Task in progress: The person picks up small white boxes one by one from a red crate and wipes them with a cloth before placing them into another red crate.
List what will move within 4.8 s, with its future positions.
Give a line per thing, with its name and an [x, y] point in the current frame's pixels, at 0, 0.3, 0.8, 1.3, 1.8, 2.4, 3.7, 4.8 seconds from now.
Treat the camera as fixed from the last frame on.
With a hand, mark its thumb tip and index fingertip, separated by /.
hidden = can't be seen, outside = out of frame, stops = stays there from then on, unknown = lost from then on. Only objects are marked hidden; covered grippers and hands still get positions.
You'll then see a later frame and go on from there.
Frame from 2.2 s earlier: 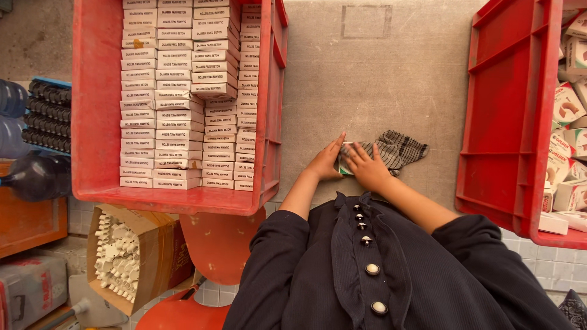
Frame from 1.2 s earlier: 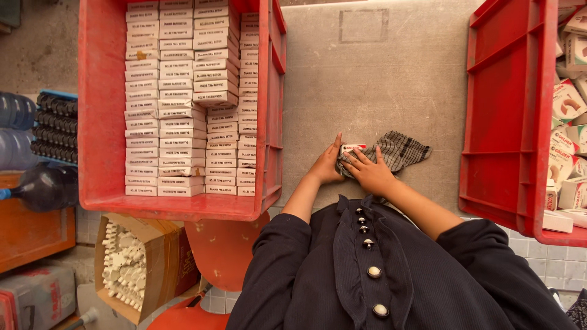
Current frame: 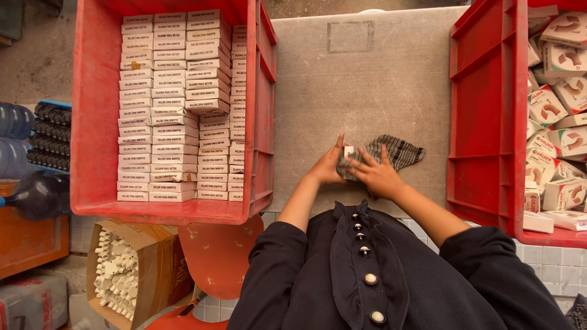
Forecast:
left hand: [351, 188]/[345, 132] [352, 186]/[343, 131] [353, 186]/[343, 130] [352, 188]/[360, 135] [346, 187]/[340, 137] [344, 185]/[341, 136] stops
right hand: [373, 179]/[344, 171] [368, 183]/[339, 170] [371, 177]/[341, 162] [379, 152]/[360, 135] [363, 175]/[343, 158] [367, 184]/[347, 171] [347, 191]/[336, 155] [335, 196]/[333, 168]

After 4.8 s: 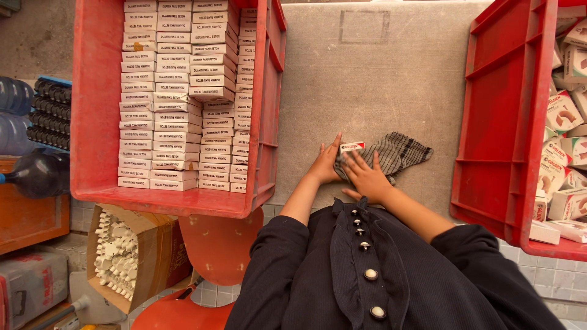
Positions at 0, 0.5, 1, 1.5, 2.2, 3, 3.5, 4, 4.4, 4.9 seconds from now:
dark checkered cloth: [393, 154] [393, 155] [407, 157] [381, 152] [381, 150] [404, 151] [397, 156] [399, 157] [391, 156] [391, 156]
small white printed box: [352, 155] [349, 157] [349, 159] [346, 165] [345, 164] [353, 162] [351, 160] [351, 160] [335, 138] [271, 125]
left hand: [348, 183]/[343, 131] [347, 182]/[343, 131] [353, 185]/[347, 131] [351, 188]/[344, 131] [353, 185]/[348, 137] [350, 187]/[351, 136] [351, 185]/[349, 135] [349, 183]/[348, 135] [343, 156]/[317, 123] [299, 168]/[248, 117]
right hand: [338, 194]/[338, 165] [335, 179]/[339, 153] [388, 159]/[377, 142] [356, 166]/[336, 158] [352, 162]/[331, 148] [380, 160]/[362, 144] [373, 176]/[345, 163] [378, 193]/[358, 174] [376, 169]/[375, 157] [321, 114]/[294, 117]

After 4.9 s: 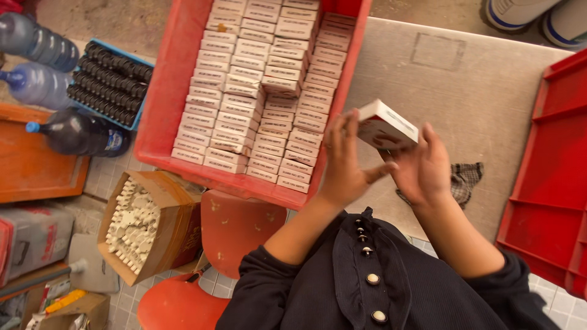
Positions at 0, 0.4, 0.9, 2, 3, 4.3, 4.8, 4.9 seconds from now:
small white printed box: [387, 127] [274, 88] [276, 93] stops
small white printed box: hidden hidden hidden hidden hidden outside [436, 148] [410, 160]
left hand: [399, 175]/[356, 116] [264, 79]/[250, 93] [270, 82]/[263, 95] [255, 78]/[259, 99] outside outside [434, 173]/[412, 140] [411, 182]/[386, 156]
right hand: [426, 127]/[395, 125] [279, 83]/[282, 80] [282, 62]/[306, 79] [291, 50]/[304, 75] outside outside [449, 155]/[453, 129] [427, 164]/[419, 142]

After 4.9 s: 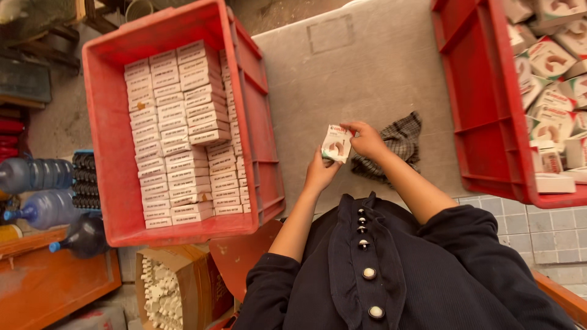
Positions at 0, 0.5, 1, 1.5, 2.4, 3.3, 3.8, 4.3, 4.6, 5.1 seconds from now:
dark checkered cloth: [393, 149] [393, 145] [382, 136] [383, 137] [383, 135] [375, 145] [375, 149] [373, 138] [378, 145] [379, 148]
small white printed box: [337, 144] [336, 155] stops
left hand: [345, 163]/[320, 148] [335, 181]/[331, 136] [344, 178]/[336, 137] [341, 180]/[337, 139] [346, 185]/[335, 139] [341, 179]/[334, 136] [342, 178]/[335, 137] [343, 179]/[329, 135] stops
right hand: [352, 141]/[336, 125] [356, 177]/[348, 158] [356, 152]/[335, 141] [354, 152]/[335, 140] [349, 145]/[337, 138] [349, 172]/[336, 172] [353, 177]/[337, 176] [347, 159]/[330, 154] [343, 166]/[331, 158] [339, 165]/[328, 154]

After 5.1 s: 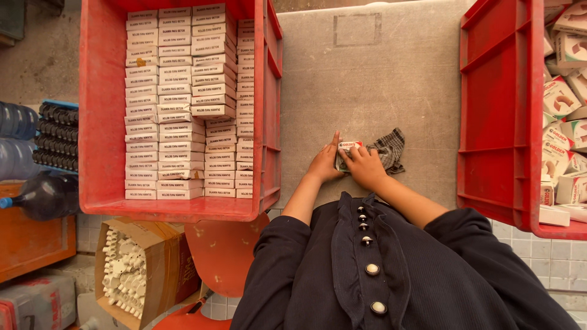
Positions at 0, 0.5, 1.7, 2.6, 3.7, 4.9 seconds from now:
dark checkered cloth: [385, 153] [395, 153] [385, 160] [386, 164] [398, 155] [394, 154]
small white printed box: [349, 155] [351, 157] [361, 158] [363, 156] [360, 162] [360, 159]
left hand: [349, 179]/[340, 130] [350, 181]/[340, 130] [368, 182]/[363, 127] [369, 181]/[361, 127] [356, 181]/[362, 141] [354, 182]/[356, 134]
right hand: [347, 163]/[337, 151] [372, 170]/[362, 152] [376, 153]/[358, 147] [375, 162]/[356, 157] [380, 172]/[355, 153] [383, 172]/[357, 161]

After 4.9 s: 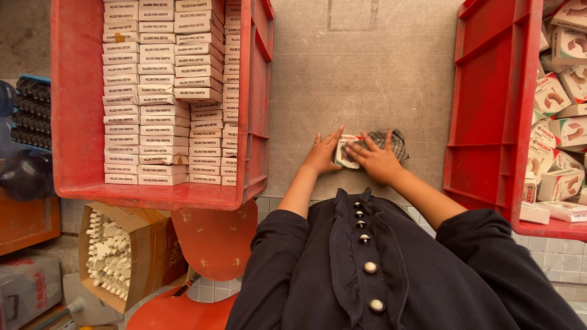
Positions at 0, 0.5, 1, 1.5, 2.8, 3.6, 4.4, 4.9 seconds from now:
small white printed box: [349, 151] [347, 152] [345, 152] [349, 151] [349, 152] [351, 151] [366, 155] [365, 156]
left hand: [342, 173]/[346, 125] [342, 173]/[340, 122] [343, 174]/[337, 122] [343, 174]/[342, 122] [346, 175]/[339, 122] [354, 179]/[349, 122] [378, 181]/[366, 123] [376, 182]/[375, 132]
right hand: [372, 165]/[346, 153] [358, 158]/[339, 144] [354, 155]/[334, 139] [366, 167]/[344, 161] [348, 158]/[350, 129] [364, 168]/[339, 161] [380, 155]/[359, 142] [385, 149]/[364, 133]

